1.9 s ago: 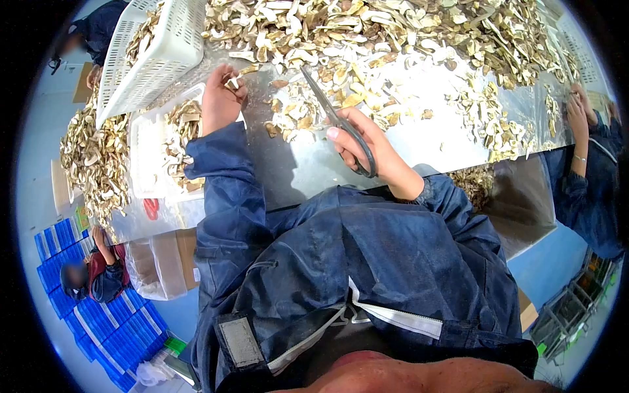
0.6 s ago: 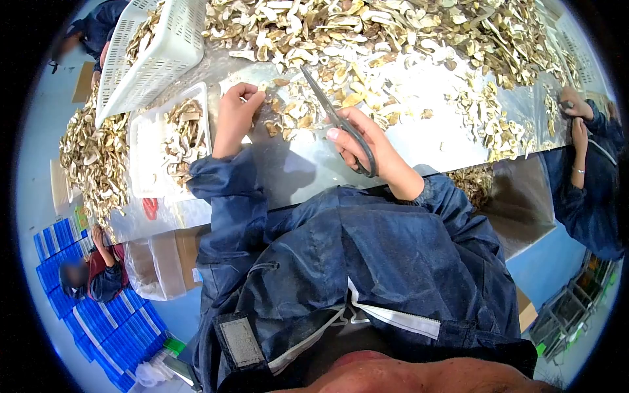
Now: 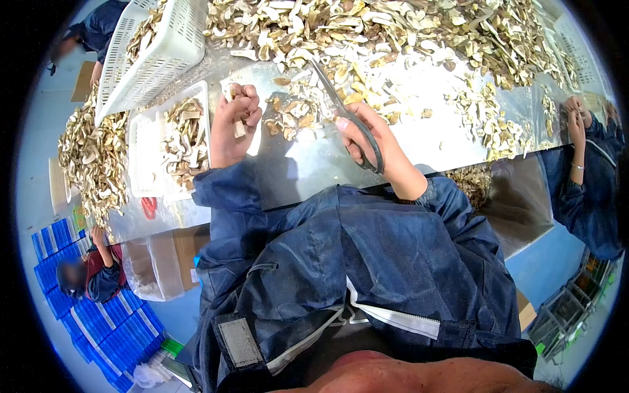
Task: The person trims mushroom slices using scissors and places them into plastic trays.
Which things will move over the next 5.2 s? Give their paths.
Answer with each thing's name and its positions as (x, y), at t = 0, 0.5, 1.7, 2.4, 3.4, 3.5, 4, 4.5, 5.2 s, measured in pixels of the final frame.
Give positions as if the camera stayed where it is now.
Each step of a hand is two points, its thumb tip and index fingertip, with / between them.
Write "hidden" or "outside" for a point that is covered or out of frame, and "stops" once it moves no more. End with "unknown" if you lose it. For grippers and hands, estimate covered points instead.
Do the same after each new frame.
handful of dried mushroom slices: (237, 113) (274, 83) (253, 100) (241, 84) (252, 73) (248, 79) (240, 71) (255, 75) hidden
left hand: (245, 97)/(238, 93) (286, 80)/(278, 79) (251, 73)/(261, 77) (243, 62)/(243, 61) (261, 70)/(256, 66) (259, 77)/(255, 76) (250, 56)/(250, 60) (273, 73)/(263, 74) (181, 94)/(177, 89)

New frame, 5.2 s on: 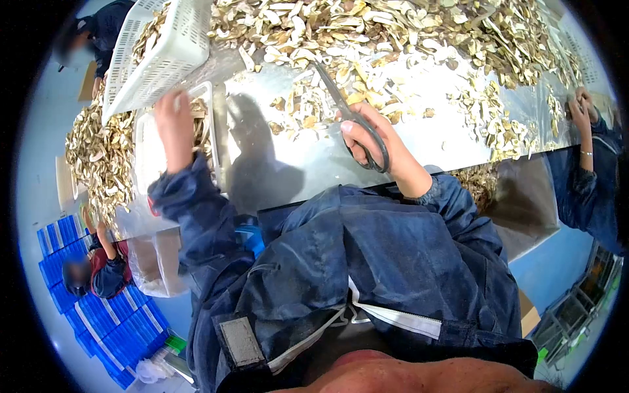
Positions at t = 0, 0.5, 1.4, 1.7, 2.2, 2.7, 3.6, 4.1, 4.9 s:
black-handled scissors: (347, 114) (348, 114) (334, 145) (348, 139) (355, 118) (339, 127) (352, 111) (351, 115) (328, 141)
handful of dried mushroom slices: hidden hidden (281, 107) (288, 124) (281, 108) (275, 91) (267, 97) (278, 67) (264, 105)
left hand: (185, 95)/(181, 89) (245, 72)/(241, 68) (299, 121)/(308, 131) (295, 111)/(307, 118) (251, 61)/(242, 62) (278, 93)/(275, 87) (262, 78)/(269, 73) (278, 65)/(267, 68) (264, 109)/(259, 107)
right hand: (343, 125)/(340, 119) (343, 125)/(342, 122) (325, 164)/(336, 141) (339, 151)/(349, 145) (349, 128)/(353, 130) (323, 148)/(336, 124) (344, 121)/(346, 121) (345, 123)/(349, 123) (315, 166)/(329, 138)

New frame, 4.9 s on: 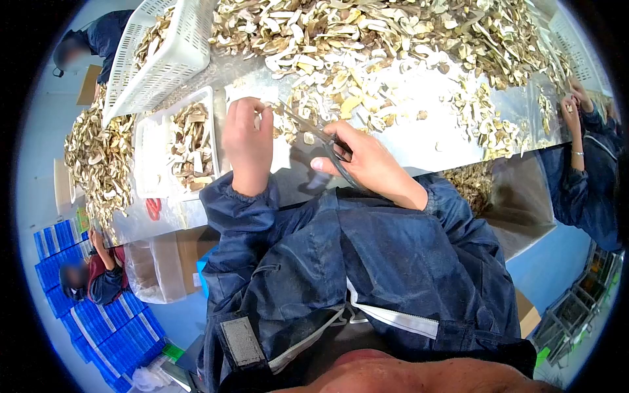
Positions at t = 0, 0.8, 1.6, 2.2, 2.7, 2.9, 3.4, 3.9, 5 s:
black-handled scissors: (326, 141) (343, 129) (345, 119) (337, 143) (334, 153) (338, 152) (348, 131) (359, 123) (358, 119)
handful of dried mushroom slices: hidden hidden (287, 81) (286, 102) (292, 106) (298, 107) (277, 71) (288, 72) (285, 79)
left hand: (265, 112)/(260, 109) (211, 122)/(202, 117) (287, 87)/(286, 85) (285, 104)/(282, 103) (292, 104)/(293, 102) (297, 105)/(296, 110) (276, 66)/(278, 65) (292, 75)/(280, 72) (281, 78)/(276, 78)
right hand: (315, 164)/(327, 139) (332, 138)/(340, 136) (340, 128)/(343, 128) (327, 159)/(335, 139) (328, 167)/(334, 150) (332, 166)/(338, 148) (340, 142)/(349, 133) (349, 133)/(358, 130) (350, 128)/(355, 127)

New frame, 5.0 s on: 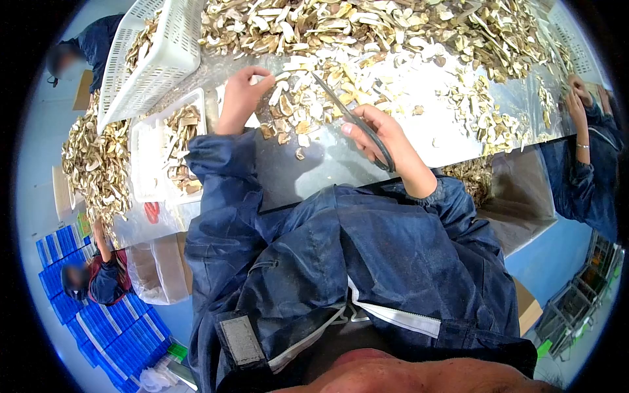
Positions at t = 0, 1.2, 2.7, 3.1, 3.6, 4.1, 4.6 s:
black-handled scissors: (350, 117) (352, 117) (320, 139) (318, 138) (354, 107) (357, 111) (343, 130)
handful of dried mushroom slices: (275, 78) (273, 92) (274, 133) (275, 133) hidden hidden hidden
handful of dried mushroom slices: hidden hidden hidden hidden hidden (294, 72) (284, 88)
left hand: (271, 77)/(266, 77) (279, 94)/(265, 90) (274, 120)/(271, 116) (270, 119)/(271, 120) (186, 113)/(167, 102) (291, 69)/(282, 65) (280, 93)/(274, 85)
right hand: (342, 127)/(347, 125) (344, 125)/(347, 125) (310, 156)/(321, 136) (308, 154)/(320, 136) (348, 117)/(348, 115) (353, 118)/(348, 115) (335, 151)/(346, 131)

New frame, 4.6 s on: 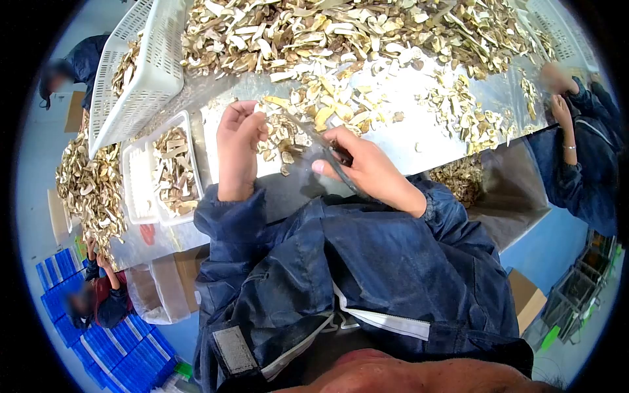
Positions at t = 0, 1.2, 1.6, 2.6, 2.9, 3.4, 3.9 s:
black-handled scissors: (322, 144) (341, 125) (338, 126) (323, 152) (336, 139) (348, 125) (348, 125)
handful of dried mushroom slices: (263, 107) (285, 80) (264, 103) (275, 121) (263, 124) (272, 74) hidden
left hand: (260, 113)/(254, 105) (284, 83)/(280, 79) (260, 105)/(263, 94) (282, 125)/(276, 128) (258, 111)/(259, 111) (272, 78)/(269, 68) (285, 74)/(281, 69)
right hand: (316, 167)/(326, 145) (333, 135)/(336, 133) (331, 136)/(334, 135) (317, 171)/(326, 152) (325, 151)/(333, 144) (341, 135)/(342, 131) (340, 136)/(340, 131)

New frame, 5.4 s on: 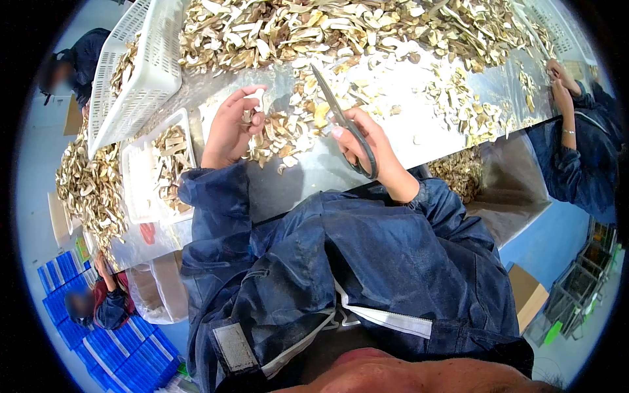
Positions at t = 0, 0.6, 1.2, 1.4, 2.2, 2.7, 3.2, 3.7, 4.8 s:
black-handled scissors: (341, 118) (320, 139) (331, 133) (332, 128) (343, 117) (344, 119) (345, 118) (344, 118) (367, 102)
handful of dried mushroom slices: (255, 103) (270, 116) (260, 117) (255, 119) (266, 109) (255, 110) (284, 104) (275, 108) (299, 70)
left hand: (255, 98)/(262, 87) (271, 106)/(272, 106) (251, 106)/(254, 104) (253, 102)/(255, 102) (274, 113)/(268, 105) (265, 108)/(264, 104) (293, 104)/(283, 110) (279, 99)/(282, 99) (305, 74)/(295, 77)
right hand: (333, 130)/(335, 126) (308, 158)/(319, 136) (319, 145)/(330, 132) (322, 140)/(330, 129) (334, 126)/(335, 122) (335, 129)/(338, 124) (337, 127)/(337, 123) (335, 129)/(340, 125) (364, 109)/(357, 108)

